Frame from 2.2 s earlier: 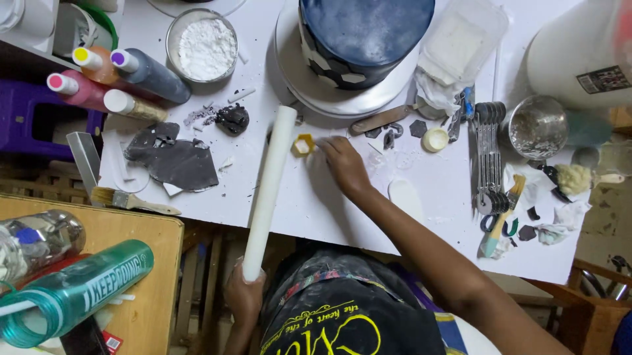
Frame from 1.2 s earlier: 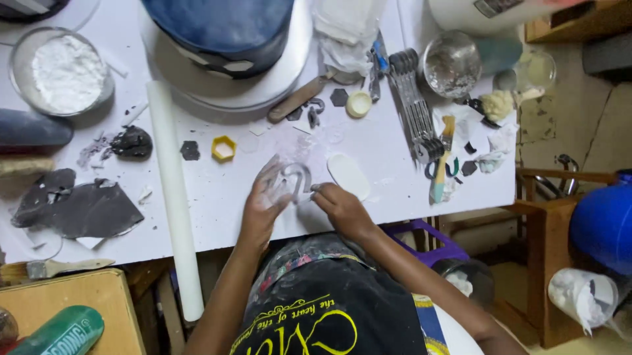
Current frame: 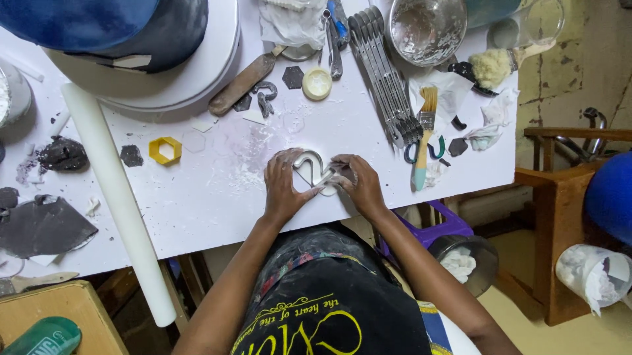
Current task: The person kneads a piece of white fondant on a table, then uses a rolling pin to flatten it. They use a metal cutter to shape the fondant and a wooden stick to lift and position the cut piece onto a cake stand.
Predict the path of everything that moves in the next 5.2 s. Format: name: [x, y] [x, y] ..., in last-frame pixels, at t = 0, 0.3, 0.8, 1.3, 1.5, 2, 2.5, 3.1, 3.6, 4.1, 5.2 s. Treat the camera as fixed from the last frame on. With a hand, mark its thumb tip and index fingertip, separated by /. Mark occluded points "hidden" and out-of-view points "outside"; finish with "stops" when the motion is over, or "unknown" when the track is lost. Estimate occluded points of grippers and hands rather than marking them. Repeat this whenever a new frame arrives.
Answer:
metal number 2 cutter: [312, 172] [302, 169] [280, 169] [292, 167] [297, 167] [307, 165] [309, 166] [362, 178] [314, 191] [302, 213] [301, 215]
left hand: [322, 187]/[300, 153] [318, 188]/[298, 155] [281, 183]/[256, 144] [328, 167]/[300, 125] [284, 161]/[271, 133] [290, 159]/[284, 148] [296, 155]/[292, 153] [310, 157]/[312, 144] [285, 169]/[320, 156] [287, 173]/[309, 172] [274, 176]/[308, 161]
right hand: [328, 178]/[337, 163] [298, 161]/[294, 137] [266, 173]/[265, 133] [277, 167]/[279, 132] [277, 162]/[274, 128] [309, 178]/[312, 154] [309, 176]/[319, 165] [365, 176]/[365, 157] [356, 236]/[403, 186] [296, 263]/[300, 197] [289, 260]/[286, 202]

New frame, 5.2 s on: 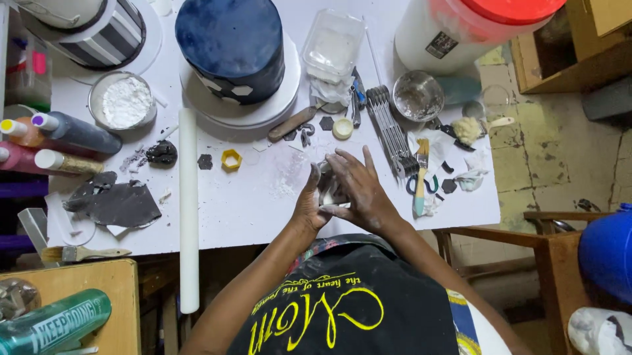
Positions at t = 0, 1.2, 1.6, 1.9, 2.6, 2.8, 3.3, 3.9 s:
metal number 2 cutter: [331, 184] [337, 185] [342, 185] [348, 173] [359, 176] stops
white fondant number 2: hidden hidden hidden [326, 182] [301, 213] [289, 231] [269, 233] [303, 193]
left hand: [316, 158]/[337, 157] [339, 168]/[345, 165] [341, 172]/[345, 168] [340, 174]/[341, 170] [292, 205]/[297, 200] [285, 214]/[285, 204] outside outside
right hand: [320, 212]/[327, 157] [328, 204]/[323, 159] [332, 202]/[328, 158] [340, 189]/[351, 146] [322, 196]/[313, 195] [292, 201]/[281, 213] [263, 205]/[252, 210] [298, 178]/[296, 175]

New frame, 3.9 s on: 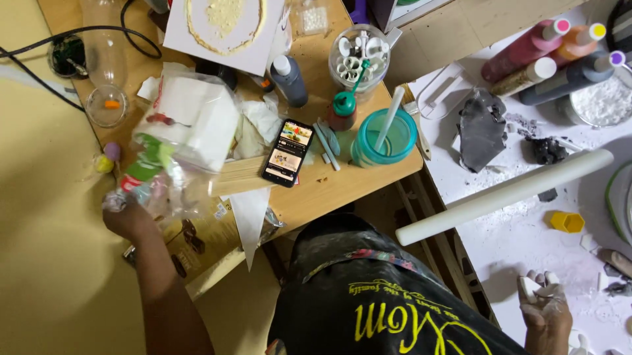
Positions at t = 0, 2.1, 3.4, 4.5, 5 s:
white fondant number 2: [534, 287] [553, 293] [581, 307] stops
pack of wooden skewers: [240, 177] hidden [567, 244] [550, 254] [611, 287]
white triangular piping bag: [250, 217] hidden outside hidden hidden
right hand: [552, 278]/[551, 273] [571, 296]/[577, 294] outside [618, 266]/[610, 258] outside

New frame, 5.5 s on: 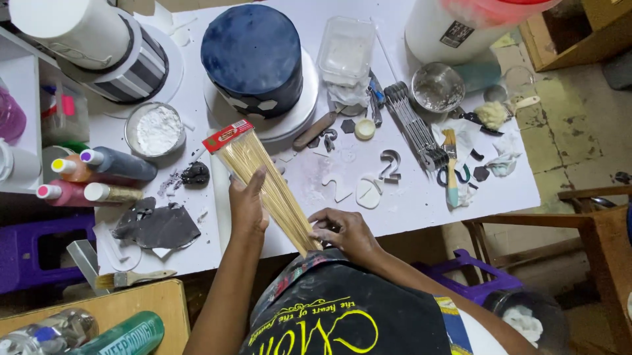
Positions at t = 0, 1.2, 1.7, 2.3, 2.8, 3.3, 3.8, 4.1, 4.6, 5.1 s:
flat oval white fondant piece: [368, 192] [368, 192] [368, 192] [368, 192] [368, 192] [364, 189] [395, 174] stops
pack of wooden skewers: [265, 187] [262, 188] [291, 198] [256, 253] hidden hidden hidden hidden hidden hidden
single wooden skewer: hidden hidden hidden hidden hidden [411, 198] [402, 199] [397, 200] stops
left hand: [268, 163]/[250, 158] [275, 180]/[270, 173] [299, 204]/[290, 195] [257, 265]/[249, 249] outside [338, 204]/[338, 175] [355, 191]/[349, 169] [355, 193]/[349, 167] [348, 194]/[340, 169] [349, 198]/[344, 175]
right hand: [312, 232]/[310, 216] [316, 240]/[318, 236] [308, 166]/[314, 163] [275, 182]/[268, 178] [410, 153]/[401, 137] [360, 204]/[366, 176] [378, 185]/[378, 174] [377, 194]/[376, 189] [372, 194]/[374, 193] [373, 195]/[373, 194]

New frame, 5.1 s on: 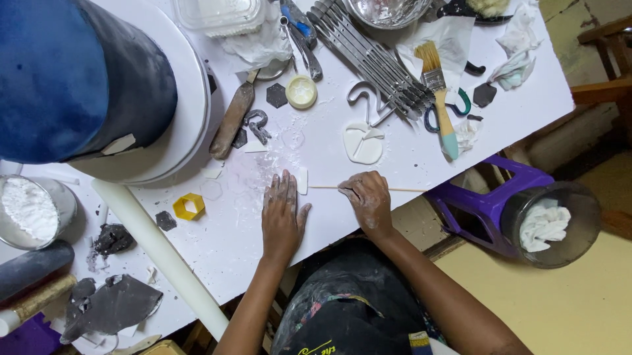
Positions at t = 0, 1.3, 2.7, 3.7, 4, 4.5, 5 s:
white fondant number 2: [298, 181] [291, 182] [292, 179] [190, 264] [69, 350] [89, 273] [108, 263]
single wooden skewer: [366, 188] [361, 192] [361, 196] [281, 249] [227, 298] [208, 281] [224, 262]
left hand: [311, 204]/[294, 177] [319, 211]/[304, 178] [277, 188]/[265, 172] [222, 282]/[182, 228] outside/[42, 306] [35, 302]/[53, 255] [78, 295]/[77, 266]
right hand: [341, 189]/[340, 188] [329, 190]/[329, 190] [327, 193]/[330, 190] [270, 245]/[267, 240] [207, 286]/[207, 277] [183, 273]/[182, 265] [194, 262]/[194, 252]

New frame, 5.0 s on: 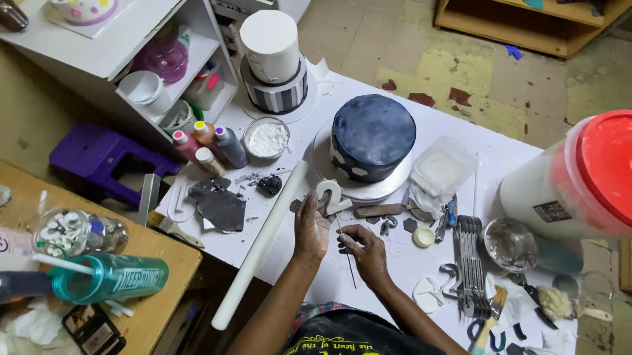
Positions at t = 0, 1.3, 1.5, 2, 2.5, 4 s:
white fondant number 2: [332, 197] [310, 154] [310, 156] [313, 157] [320, 176] [302, 168]
single wooden skewer: [347, 251] [317, 203] [318, 204] [321, 203] [334, 228] [313, 220]
blue cake on white turntable: [369, 141] [373, 142] [374, 139] [370, 125] stops
left hand: [314, 193]/[318, 185] [313, 154]/[303, 148] [315, 154]/[304, 149] [317, 155]/[306, 150] [326, 175]/[313, 168] [302, 163]/[295, 159]
right hand: [339, 236]/[339, 233] [365, 202]/[360, 204] [368, 199]/[364, 203] [352, 203]/[348, 205] [346, 230]/[341, 229] [312, 226]/[311, 226]

